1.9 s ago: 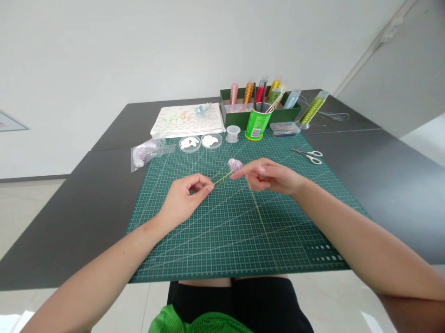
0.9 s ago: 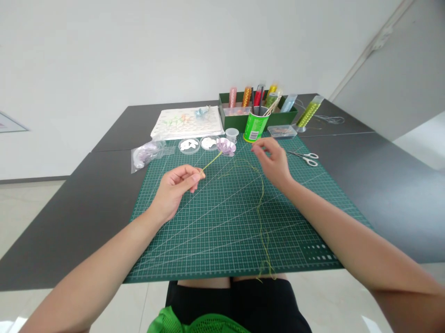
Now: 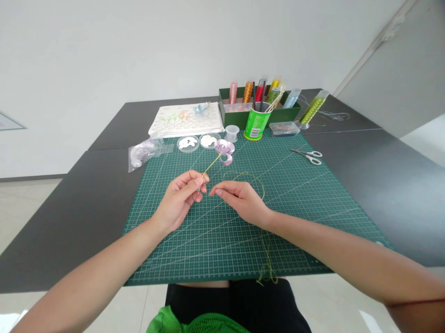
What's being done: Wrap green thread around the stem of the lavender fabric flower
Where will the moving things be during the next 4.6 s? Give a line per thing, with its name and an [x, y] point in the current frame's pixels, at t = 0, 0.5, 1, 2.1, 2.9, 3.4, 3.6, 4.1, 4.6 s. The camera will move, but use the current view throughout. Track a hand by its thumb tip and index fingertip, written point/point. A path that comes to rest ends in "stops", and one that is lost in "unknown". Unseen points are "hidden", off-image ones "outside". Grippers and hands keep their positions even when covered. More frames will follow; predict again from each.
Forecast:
lavender fabric flower with green stem: [224, 149] [229, 153] [227, 154] [238, 162] [250, 165] [252, 167] [251, 167] [251, 165] [259, 179]
green thread: [262, 185] [260, 214] [262, 201] [261, 223] [263, 238] [263, 238] [263, 237] [262, 231] [261, 231]
left hand: [206, 179]/[204, 185] [213, 185]/[210, 193] [215, 189]/[212, 198] [220, 195]/[216, 201] [220, 194]/[218, 198] [219, 193]/[216, 196] [218, 186]/[219, 199] [221, 194]/[218, 199] [224, 202]/[221, 209]
right hand: [216, 191]/[209, 199] [230, 168]/[232, 176] [237, 161]/[237, 155] [219, 209]/[202, 195] [220, 183]/[219, 188] [218, 187]/[223, 195] [218, 187]/[234, 201] [217, 191]/[225, 195] [216, 193]/[224, 195]

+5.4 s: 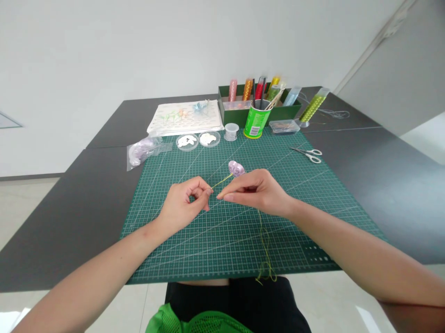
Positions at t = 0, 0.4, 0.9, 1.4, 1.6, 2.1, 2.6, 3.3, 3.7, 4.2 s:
lavender fabric flower with green stem: [236, 169] [259, 204] [270, 214] [262, 230] [264, 229] [267, 238] [233, 192] [237, 192] [246, 181] [239, 166]
green thread: [261, 224] [263, 228] [261, 232] [255, 210] [256, 196] [268, 185] [257, 209] [257, 210] [248, 209] [231, 204]
left hand: [211, 191]/[210, 199] [221, 216]/[221, 224] [226, 221]/[226, 229] [223, 220]/[225, 227] [224, 219]/[223, 226] [223, 220]/[222, 229] [205, 192]/[207, 196] [203, 188]/[205, 194] [200, 180]/[197, 190] [193, 172]/[190, 180]
right hand: [223, 199]/[219, 204] [232, 185]/[223, 188] [226, 191]/[215, 192] [228, 190]/[220, 193] [248, 153]/[246, 161] [272, 132]/[272, 136] [283, 127]/[277, 109] [293, 127]/[279, 118] [256, 149]/[253, 155] [279, 130]/[277, 132]

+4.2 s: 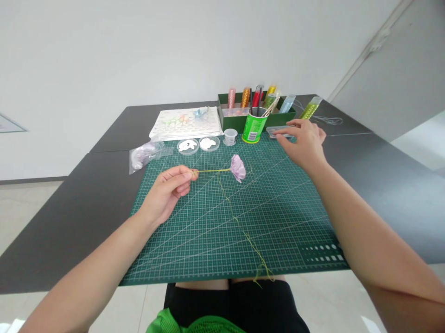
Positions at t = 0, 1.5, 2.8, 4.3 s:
lavender fabric flower with green stem: [237, 168] [236, 193] [248, 175] [233, 158]
green thread: [230, 205] [254, 195] [257, 246] [253, 234]
left hand: [194, 174]/[192, 181] [203, 186]/[201, 192] [213, 186]/[213, 196] [214, 187]/[211, 194]
right hand: [275, 135]/[273, 137] [263, 138]/[269, 157] [211, 185]/[210, 185] [215, 190]/[215, 195]

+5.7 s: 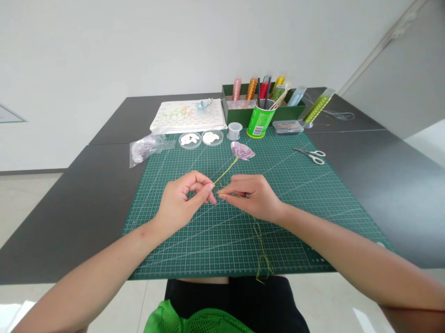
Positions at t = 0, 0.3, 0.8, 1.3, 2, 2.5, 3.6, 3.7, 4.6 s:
lavender fabric flower with green stem: [241, 152] [242, 164] [270, 211] [277, 221] [271, 250] [265, 240] [156, 85] [121, 82] [256, 187]
green thread: [258, 234] [259, 236] [261, 232] [260, 238] [260, 221] [255, 209] [290, 183] [298, 192] [334, 234]
left hand: [212, 185]/[211, 191] [212, 184]/[211, 189] [232, 212]/[230, 219] [232, 218]/[230, 222] [233, 221]/[234, 223] [233, 218]/[229, 223] [154, 157]/[149, 164] [140, 154]/[128, 166] [207, 249]/[203, 251]
right hand: [220, 193]/[219, 200] [231, 196]/[229, 199] [233, 189]/[231, 194] [227, 196]/[228, 198] [228, 196]/[226, 199] [230, 187]/[232, 189] [345, 191]/[334, 197] [414, 220]/[409, 232] outside/[433, 271]

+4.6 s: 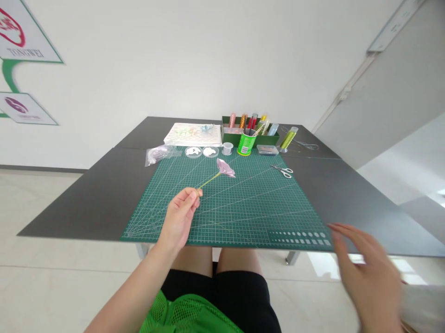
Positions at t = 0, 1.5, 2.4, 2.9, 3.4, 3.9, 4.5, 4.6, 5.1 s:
lavender fabric flower with green stem: [225, 168] [255, 184] [241, 185] [251, 196] [255, 191] [256, 185] [241, 173] [238, 169] [244, 176]
green thread: [278, 213] hidden hidden hidden hidden hidden [249, 222] [251, 219] [260, 219]
left hand: [199, 192]/[197, 200] [226, 204]/[230, 212] [216, 205]/[220, 212] [220, 207]/[224, 213] [215, 205]/[220, 215] [216, 195]/[218, 203] [209, 186]/[208, 194] [207, 181]/[206, 190] [213, 185]/[210, 194]
right hand: [329, 232]/[324, 230] [231, 202]/[228, 207] [229, 223]/[223, 224] [233, 178]/[224, 180] [226, 199]/[216, 201] [223, 222]/[212, 225] [249, 177]/[246, 173] [261, 165]/[254, 168] [247, 165]/[250, 181]

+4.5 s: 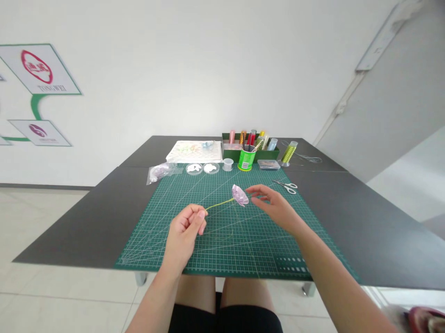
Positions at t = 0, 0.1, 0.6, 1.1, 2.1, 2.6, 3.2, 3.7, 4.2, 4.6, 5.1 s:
lavender fabric flower with green stem: [239, 195] [237, 190] [242, 198] [253, 196] [212, 161] [241, 183] [228, 171] [227, 172] [240, 180] stops
green thread: [252, 248] [253, 245] [261, 248] [253, 238] [288, 215] [283, 215] [266, 247] [248, 231] [255, 240] [255, 236] [253, 234]
left hand: [206, 210]/[206, 218] [204, 204]/[204, 213] [210, 209]/[208, 218] [209, 197]/[207, 208] [190, 164]/[189, 170] [220, 181]/[217, 187] [207, 173]/[206, 178] [206, 172]/[205, 178] [218, 180]/[218, 185] stops
right hand: [250, 197]/[246, 192] [261, 184]/[254, 187] [244, 187]/[249, 204] [244, 185]/[248, 195] [290, 182]/[290, 185] [232, 191]/[226, 185] [234, 188]/[235, 190] [246, 182]/[245, 185] [231, 187]/[240, 174] [236, 183]/[236, 183] [243, 181]/[243, 186]

